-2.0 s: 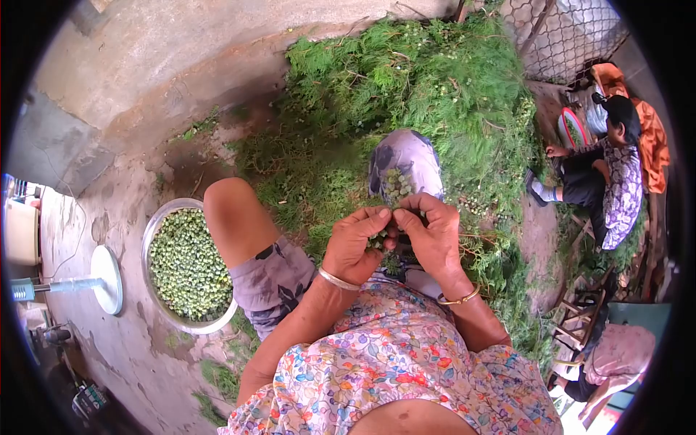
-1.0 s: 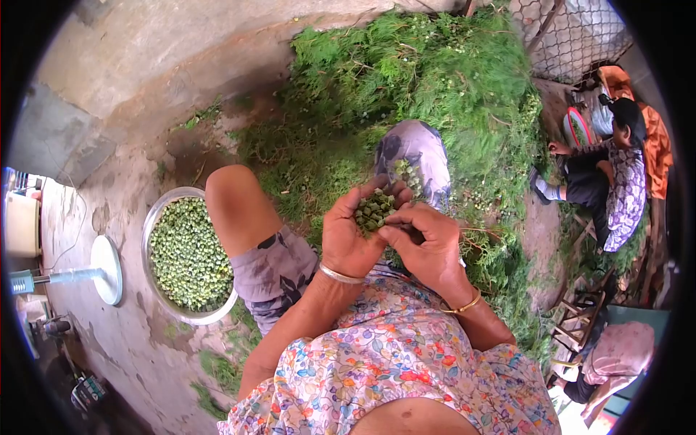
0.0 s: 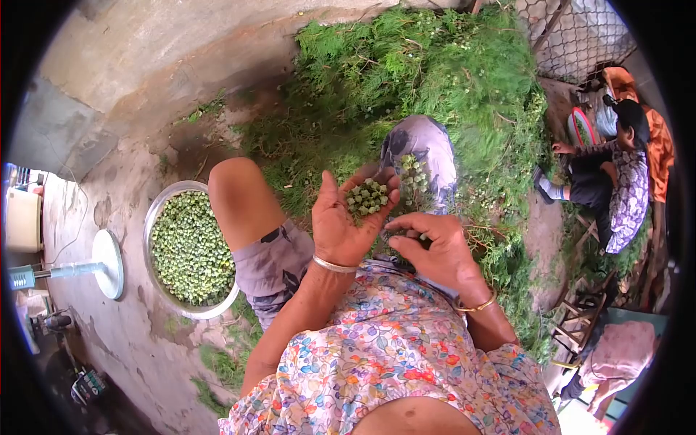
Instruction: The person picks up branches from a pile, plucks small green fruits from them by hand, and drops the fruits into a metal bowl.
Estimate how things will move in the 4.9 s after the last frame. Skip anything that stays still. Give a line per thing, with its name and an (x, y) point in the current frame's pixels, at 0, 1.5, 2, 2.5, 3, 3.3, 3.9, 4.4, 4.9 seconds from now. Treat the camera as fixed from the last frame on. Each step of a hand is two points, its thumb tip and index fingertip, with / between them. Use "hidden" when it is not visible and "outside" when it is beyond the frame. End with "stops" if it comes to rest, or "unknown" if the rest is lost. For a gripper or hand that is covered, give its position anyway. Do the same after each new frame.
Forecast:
handful of small green fruits: (367, 198) (392, 215) (389, 224) (384, 216) (383, 215) (391, 221) (390, 213) (339, 205) (277, 197)
left hand: (322, 172)/(373, 167) (384, 192)/(399, 186) (395, 199)/(404, 193) (380, 194)/(395, 194) (361, 179)/(402, 185) (366, 181)/(409, 192) (363, 176)/(410, 189) (361, 184)/(407, 193) (246, 176)/(281, 164)
right hand: (393, 243)/(395, 232) (410, 196)/(412, 198) (413, 195)/(411, 198) (435, 208)/(427, 221) (404, 216)/(406, 211) (409, 202)/(408, 199) (393, 217)/(392, 202) (395, 210)/(396, 205) (441, 190)/(432, 190)

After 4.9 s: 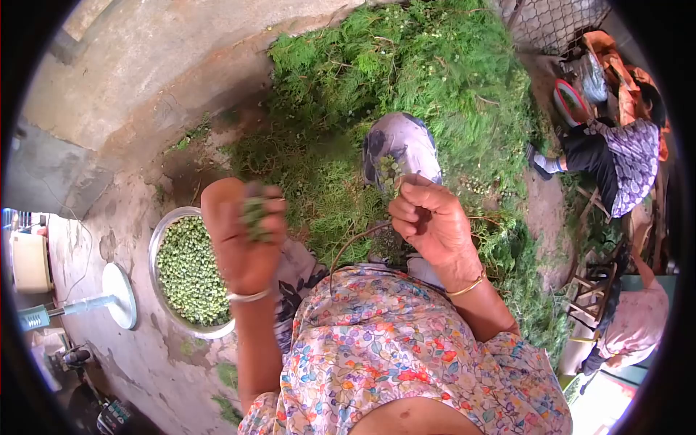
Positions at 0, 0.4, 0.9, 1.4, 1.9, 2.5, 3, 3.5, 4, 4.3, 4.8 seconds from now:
cypress branch with green fruits: (387, 212) (387, 212) (387, 212) (387, 212) (387, 212) (387, 212) (459, 213) (455, 227) stops
left hand: (224, 199)/(253, 184) (152, 275)/(130, 269) (316, 271)/(307, 253) (336, 254)/(334, 249) (188, 255)/(181, 251) (412, 232)/(416, 221) (430, 238)/(442, 221) (427, 244)/(440, 229) (424, 243)/(439, 228) (429, 242)/(441, 225) (429, 240)/(439, 225)
right hand: (411, 186)/(404, 187) (395, 187)/(386, 191) (358, 228)/(350, 228) (345, 251)/(339, 249) (416, 269)/(410, 267) (504, 251)/(507, 251) (507, 227)/(504, 228) (519, 219)/(513, 216) (459, 213)/(467, 218) (476, 202)/(482, 211) (493, 210)/(490, 222)

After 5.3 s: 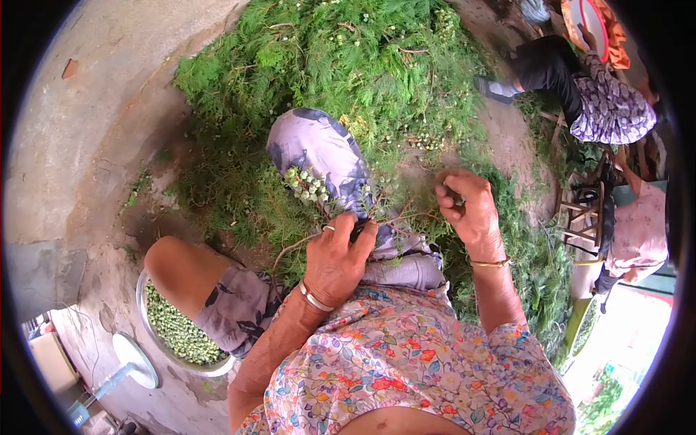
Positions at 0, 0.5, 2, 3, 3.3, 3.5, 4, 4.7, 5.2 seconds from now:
cypress branch with green fruits: (383, 222) (379, 221) (380, 221) (379, 221) (380, 222) (386, 219) (372, 217) (346, 226) (346, 226)
handful of small green fruits: (455, 198) hidden hidden hidden hidden (455, 168) (404, 179) (334, 237) (344, 225)
left hand: (364, 244)/(373, 224) (364, 242)/(373, 223) (361, 236)/(373, 222) (361, 237)/(369, 222) (364, 238)/(372, 225) (368, 238)/(371, 223) (381, 249)/(379, 232) (316, 231)/(316, 223) (246, 260)/(246, 254)
right hand: (448, 177)/(442, 178) (380, 171)/(392, 181) (371, 190)/(377, 180) (389, 207)/(393, 199) (414, 180)/(418, 175) (456, 152)/(439, 150) (442, 144)/(387, 153) (330, 211)/(319, 219) (342, 204)/(333, 211)

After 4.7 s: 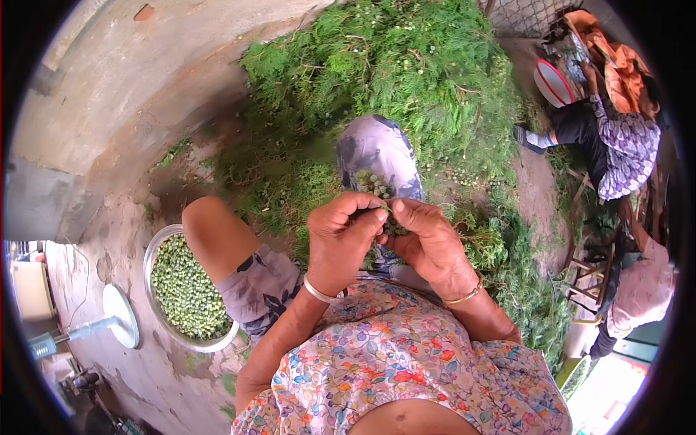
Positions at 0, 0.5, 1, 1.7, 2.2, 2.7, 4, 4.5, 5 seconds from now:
cypress branch with green fruits: (375, 187) (375, 187) (375, 187) (375, 187) (375, 187) (387, 218) (370, 143) (383, 155) (349, 164)
handful of small green fruits: (395, 225) (403, 218) (291, 259) (180, 295) hidden hidden hidden hidden hidden
left hand: (381, 216)/(382, 209) (300, 232)/(300, 227) (339, 261)/(345, 248) (160, 280)/(173, 276) (168, 264)/(157, 258) (337, 235)/(334, 249) (295, 249)/(310, 241) (267, 237)/(274, 233) (345, 234)/(339, 226)
right hand: (398, 202)/(384, 208) (406, 199)/(396, 204) (327, 307)/(317, 295) (357, 268)/(353, 261) (373, 265)/(371, 261) (380, 274)/(379, 269) (370, 216)/(370, 221) (379, 218)/(390, 229) (369, 234)/(371, 240)

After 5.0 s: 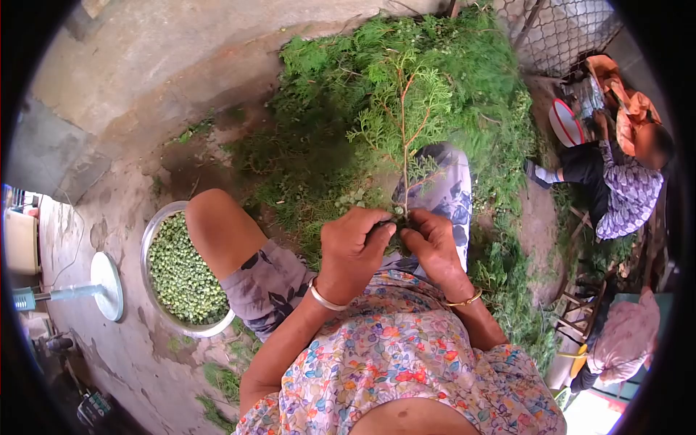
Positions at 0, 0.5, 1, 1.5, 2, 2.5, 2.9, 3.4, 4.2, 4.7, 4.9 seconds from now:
cypress branch with green fruits: (406, 163) (366, 169) (378, 167) (376, 170) (384, 170) (372, 174) (393, 173) (378, 171) (355, 178) (406, 174) (403, 174)
handful of small green fruits: hidden hidden hidden hidden hidden hidden (342, 235) hidden hidden (329, 236) (276, 250)
left hand: (389, 226)/(385, 219) (378, 225)/(368, 214) (383, 229)/(372, 219) (361, 225)/(362, 222) (364, 230)/(362, 224) (365, 226)/(365, 230) (337, 225)/(348, 222) (345, 222)/(344, 215) (378, 233)/(375, 231) (326, 224)/(333, 213) (268, 233)/(274, 219)
right hand: (403, 232)/(405, 238) (389, 239)/(394, 240) (389, 232)/(394, 237) (386, 239)/(397, 246) (386, 238)/(401, 244) (383, 246)/(392, 249) (390, 231)/(390, 225) (385, 237)/(389, 224) (380, 238)/(379, 231) (399, 225)/(402, 229) (397, 226)/(400, 229)

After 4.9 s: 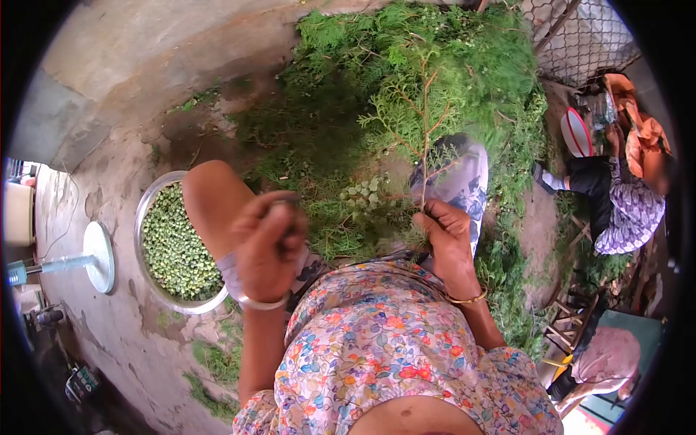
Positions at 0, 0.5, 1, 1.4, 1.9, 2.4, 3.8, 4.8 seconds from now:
cypress branch with green fruits: (423, 161) (402, 156) (391, 164) (361, 194) (368, 191) (410, 187) (404, 191) (398, 188)
left hand: (278, 211)/(286, 196) (190, 226)/(160, 201) (369, 233)/(360, 216) (338, 238)/(338, 233) (368, 248)/(366, 250) (305, 249)/(308, 249) (341, 228)/(350, 237) (376, 261)/(380, 254)
right hand: (415, 215)/(417, 219) (397, 223)/(396, 221) (400, 233)/(398, 235) (404, 257)/(405, 253) (409, 253)/(418, 254) (443, 247)/(450, 253) (431, 229)/(418, 231) (420, 226)/(422, 234)

